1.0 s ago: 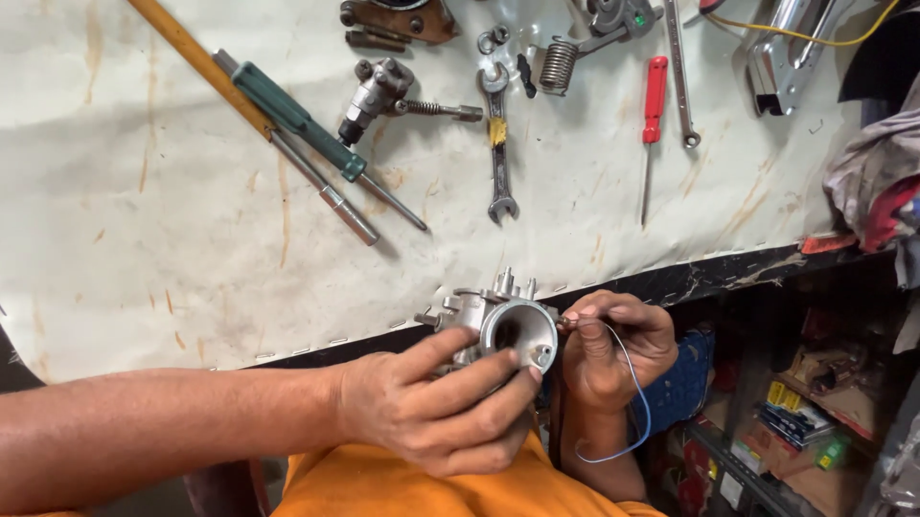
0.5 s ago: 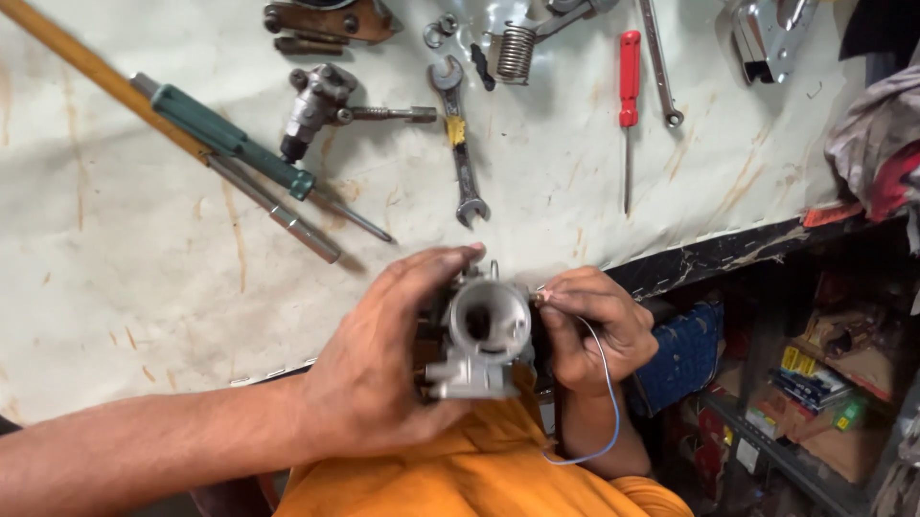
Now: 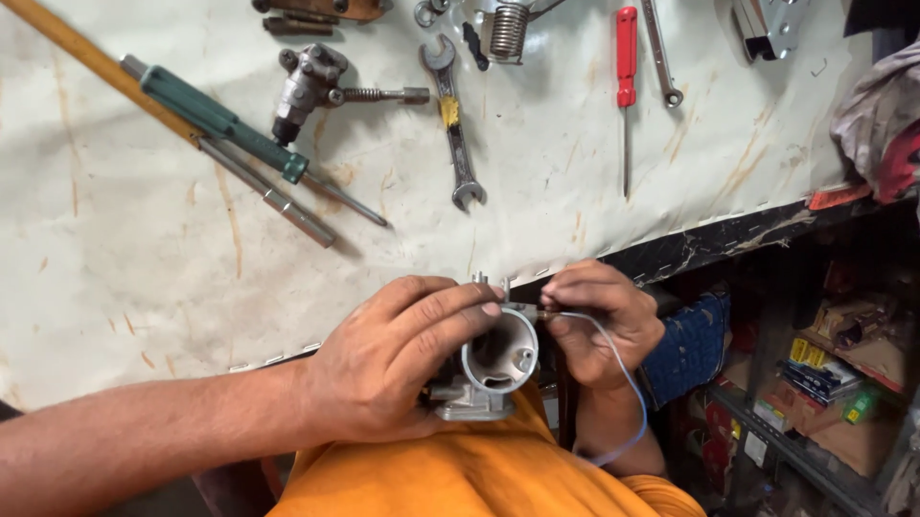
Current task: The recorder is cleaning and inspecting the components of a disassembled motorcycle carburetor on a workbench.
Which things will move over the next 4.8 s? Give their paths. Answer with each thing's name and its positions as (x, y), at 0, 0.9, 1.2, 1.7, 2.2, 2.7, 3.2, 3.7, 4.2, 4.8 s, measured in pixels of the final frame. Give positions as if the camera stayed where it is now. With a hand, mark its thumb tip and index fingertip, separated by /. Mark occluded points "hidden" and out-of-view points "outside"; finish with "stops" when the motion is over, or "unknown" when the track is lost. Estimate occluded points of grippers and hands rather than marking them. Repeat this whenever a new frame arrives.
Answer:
silver metal carburetor body: (492, 359) (489, 363) (489, 360) (478, 355) (458, 325) (462, 319) (464, 317) (441, 299) (451, 294) (443, 308)
thin blue wire: (631, 379) (623, 394) (627, 395) (622, 396) (607, 359) (605, 348) (602, 327) (607, 314) (581, 303) (596, 322)
left hand: (468, 400)/(487, 304) (453, 403)/(487, 309) (455, 397)/(488, 308) (464, 394)/(477, 302) (488, 384)/(435, 263) (491, 380)/(436, 258) (495, 378)/(438, 256) (468, 359)/(410, 242) (471, 347)/(424, 237) (474, 365)/(428, 247)
right hand: (543, 309)/(557, 299) (545, 321)/(558, 308) (547, 318)/(556, 307) (547, 312)/(559, 302) (538, 270)/(551, 263) (528, 273)/(539, 266) (530, 268)/(542, 263) (528, 251)/(537, 244) (529, 253)/(539, 248) (526, 261)/(541, 257)

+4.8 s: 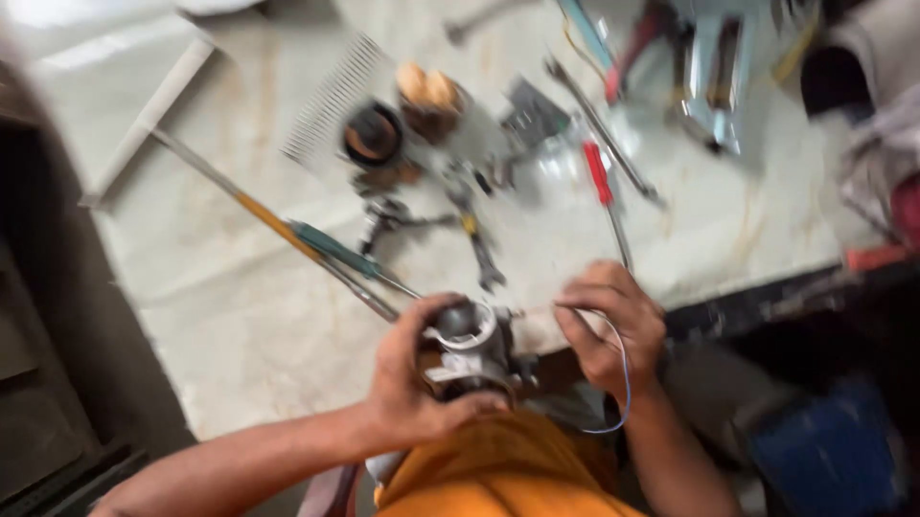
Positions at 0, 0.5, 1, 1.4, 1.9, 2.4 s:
silver metal carburetor body: (471, 350) (467, 338) (470, 338) (466, 335) (480, 351) (459, 322)
thin blue wire: (625, 366) (613, 356) (597, 359) (624, 357) (671, 347) (676, 355)
left hand: (502, 403)/(459, 301) (497, 384)/(451, 283) (497, 384)/(453, 283) (494, 381)/(449, 283) (487, 383)/(481, 289) (485, 359)/(470, 274)
right hand: (549, 309)/(557, 303) (542, 294)/(547, 293) (542, 294)/(547, 294) (548, 292)/(558, 291) (616, 286)/(623, 277) (613, 289)/(619, 280)

